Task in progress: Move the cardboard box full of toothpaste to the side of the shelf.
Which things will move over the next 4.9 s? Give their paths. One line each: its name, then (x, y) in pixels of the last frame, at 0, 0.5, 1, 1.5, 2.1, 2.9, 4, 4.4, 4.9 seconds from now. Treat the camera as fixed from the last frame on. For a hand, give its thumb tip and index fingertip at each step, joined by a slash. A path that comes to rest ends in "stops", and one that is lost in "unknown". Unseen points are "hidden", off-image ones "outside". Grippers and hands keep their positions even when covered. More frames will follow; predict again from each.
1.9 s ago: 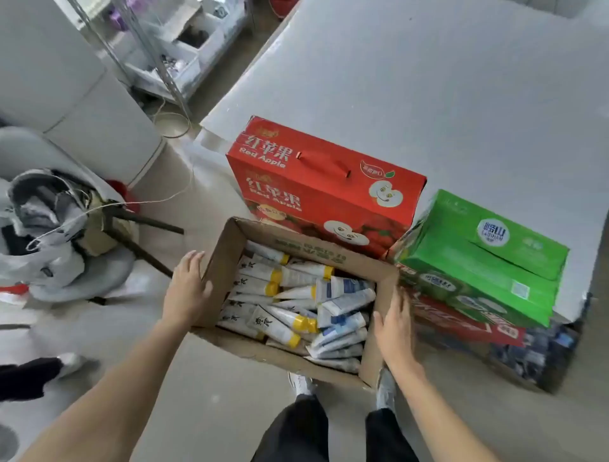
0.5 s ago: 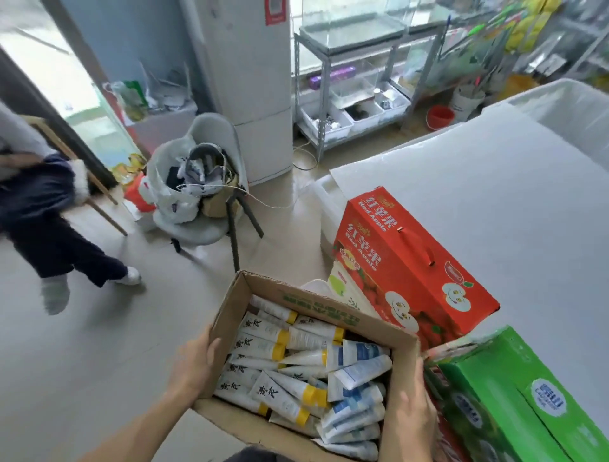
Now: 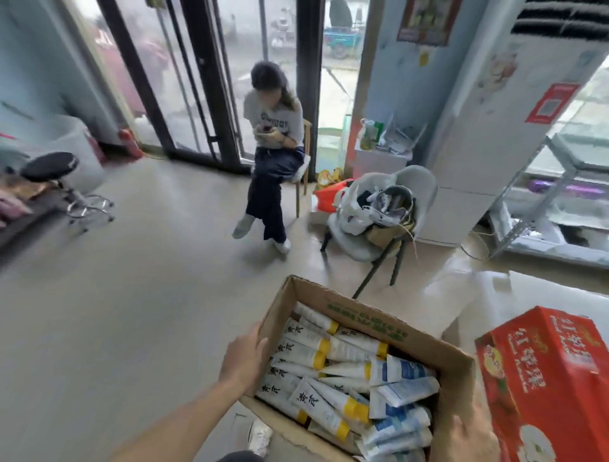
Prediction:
cardboard box of toothpaste: (360, 381) (219, 329) (104, 311) (56, 282) outside outside outside outside (7, 123)
left hand: (265, 335)/(263, 322) (119, 331)/(116, 329) outside outside outside outside outside outside outside

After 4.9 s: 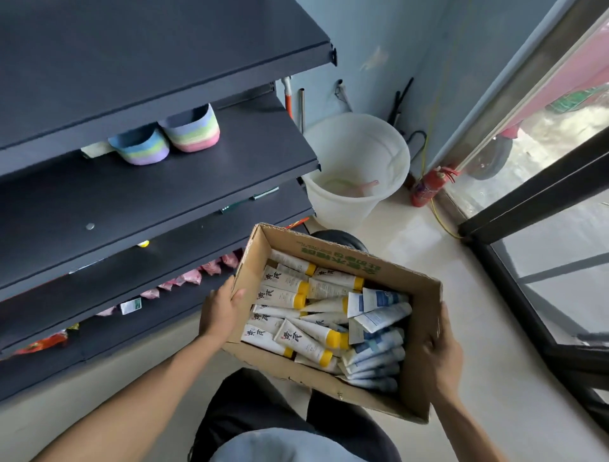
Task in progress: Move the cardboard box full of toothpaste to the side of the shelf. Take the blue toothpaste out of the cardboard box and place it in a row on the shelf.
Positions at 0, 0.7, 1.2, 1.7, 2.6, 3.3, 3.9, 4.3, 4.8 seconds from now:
cardboard box of toothpaste: (333, 322) (355, 245) (341, 225) (335, 220) (335, 220) (335, 220) (335, 220) (335, 220) hidden
blue and white toothpaste tube: hidden hidden (314, 290) (314, 290) (314, 290) (322, 289) (297, 244) (178, 218) outside
blue and white toothpaste tube: (383, 317) (383, 317) (383, 317) (383, 317) (334, 280) (350, 270) (332, 216) (229, 183) outside
left hand: (240, 290)/(234, 283) (339, 194)/(346, 186) (348, 190)/(353, 187) (324, 220)/(337, 222) (304, 271)/(309, 268) (315, 279)/(315, 268) (291, 231)/(294, 222) (158, 201)/(150, 190) outside
right hand: (428, 347)/(443, 300) (370, 332)/(391, 334) (322, 300)/(340, 313) (341, 303)/(340, 313) (332, 290)/(339, 285) (353, 267)/(354, 266) (335, 213)/(335, 209) (235, 183)/(227, 170) outside

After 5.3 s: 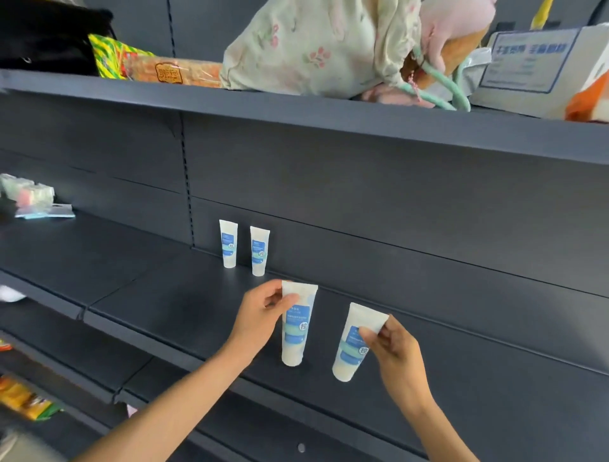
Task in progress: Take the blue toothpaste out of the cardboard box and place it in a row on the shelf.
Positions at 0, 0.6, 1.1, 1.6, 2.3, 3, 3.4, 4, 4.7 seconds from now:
blue and white toothpaste tube: (297, 323) (291, 265) (288, 261) stops
blue and white toothpaste tube: (357, 342) (344, 288) (340, 290) (335, 295) (331, 280) (332, 262) (327, 263) (325, 269) (326, 271)
left hand: (293, 297)/(296, 292) (286, 250)/(287, 248) (285, 248)/(285, 248) (287, 246)/(289, 244) (285, 249)/(285, 246) (278, 265)/(271, 254) (319, 284)/(320, 271) (319, 287)/(322, 279) (314, 282)/(311, 277)
right hand: (361, 330)/(358, 326) (347, 280)/(348, 281) (342, 282)/(347, 286) (338, 287)/(338, 288) (335, 273)/(334, 271) (336, 256)/(336, 253) (329, 255)/(329, 250) (327, 263)/(329, 263) (354, 283)/(360, 273)

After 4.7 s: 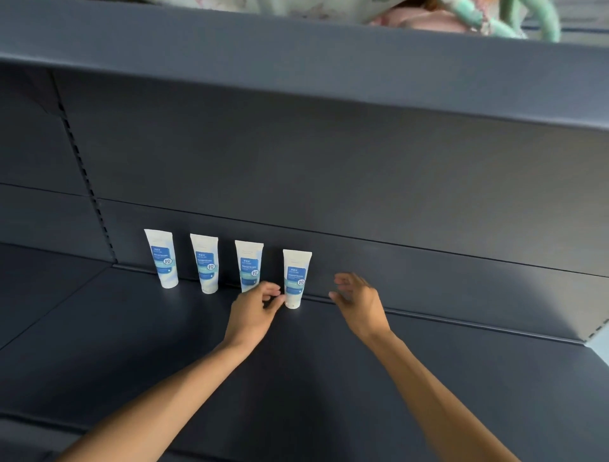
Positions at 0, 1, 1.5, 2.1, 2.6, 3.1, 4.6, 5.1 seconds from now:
blue and white toothpaste tube: hidden hidden outside outside outside outside outside (413, 421)
blue and white toothpaste tube: hidden hidden outside outside outside outside outside (535, 458)
left hand: (283, 297)/(279, 290) outside/(483, 426) outside outside outside outside outside (408, 391)/(417, 388)
right hand: (333, 293)/(337, 279) outside outside outside outside outside outside (532, 428)/(535, 431)

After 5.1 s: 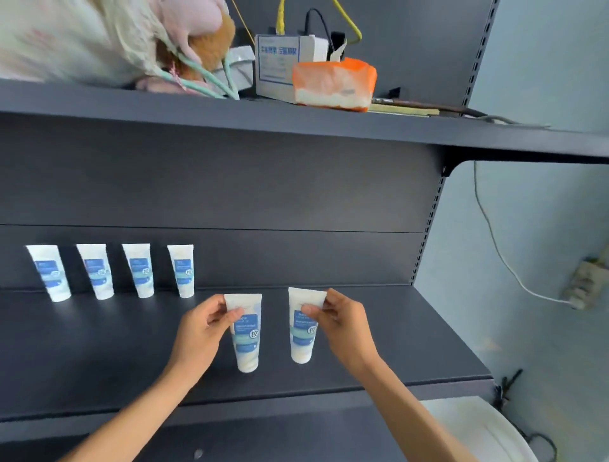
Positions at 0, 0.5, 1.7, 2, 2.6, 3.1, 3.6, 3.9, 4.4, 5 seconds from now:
blue and white toothpaste tube: (245, 331) (216, 300) (222, 271) stops
blue and white toothpaste tube: (304, 325) (260, 300) (269, 284) (270, 281) (264, 271) stops
left hand: (240, 312)/(243, 307) (210, 283)/(210, 283) (217, 262)/(217, 260) (208, 275)/(201, 264) (264, 292)/(264, 280) (259, 286)/(260, 279) (260, 288)/(259, 280) (259, 288)/(259, 280) (254, 293)/(247, 275) (297, 319)/(302, 297)
right hand: (304, 310)/(310, 313) (261, 286)/(274, 294) (270, 274)/(276, 278) (272, 271)/(276, 273) (265, 258)/(266, 259) (260, 256)/(265, 259) (259, 259)/(266, 263) (260, 260)/(265, 262) (281, 273)/(282, 262) (330, 328)/(333, 304)

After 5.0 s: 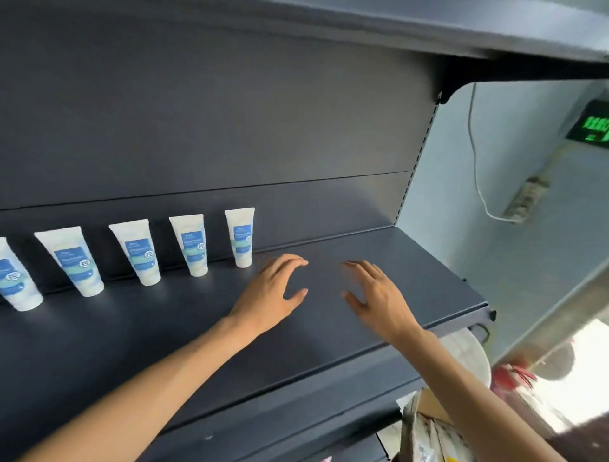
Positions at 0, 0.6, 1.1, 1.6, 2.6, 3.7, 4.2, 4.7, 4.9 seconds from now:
blue and white toothpaste tube: hidden outside outside outside outside (374, 319) (301, 291) (290, 244) (294, 231)
blue and white toothpaste tube: hidden outside outside outside outside (405, 279) (347, 262) (344, 240) (349, 239)
left hand: (305, 289)/(305, 263) (460, 385)/(473, 375) outside outside (469, 449)/(473, 444) (371, 292)/(360, 286) (295, 267)/(292, 267) (280, 226)/(276, 235) (285, 215)/(278, 225)
right hand: (344, 292)/(342, 264) (518, 406)/(516, 386) outside outside outside/(519, 458) (404, 277)/(403, 267) (346, 260)/(346, 253) (341, 238)/(339, 229) (347, 237)/(345, 229)

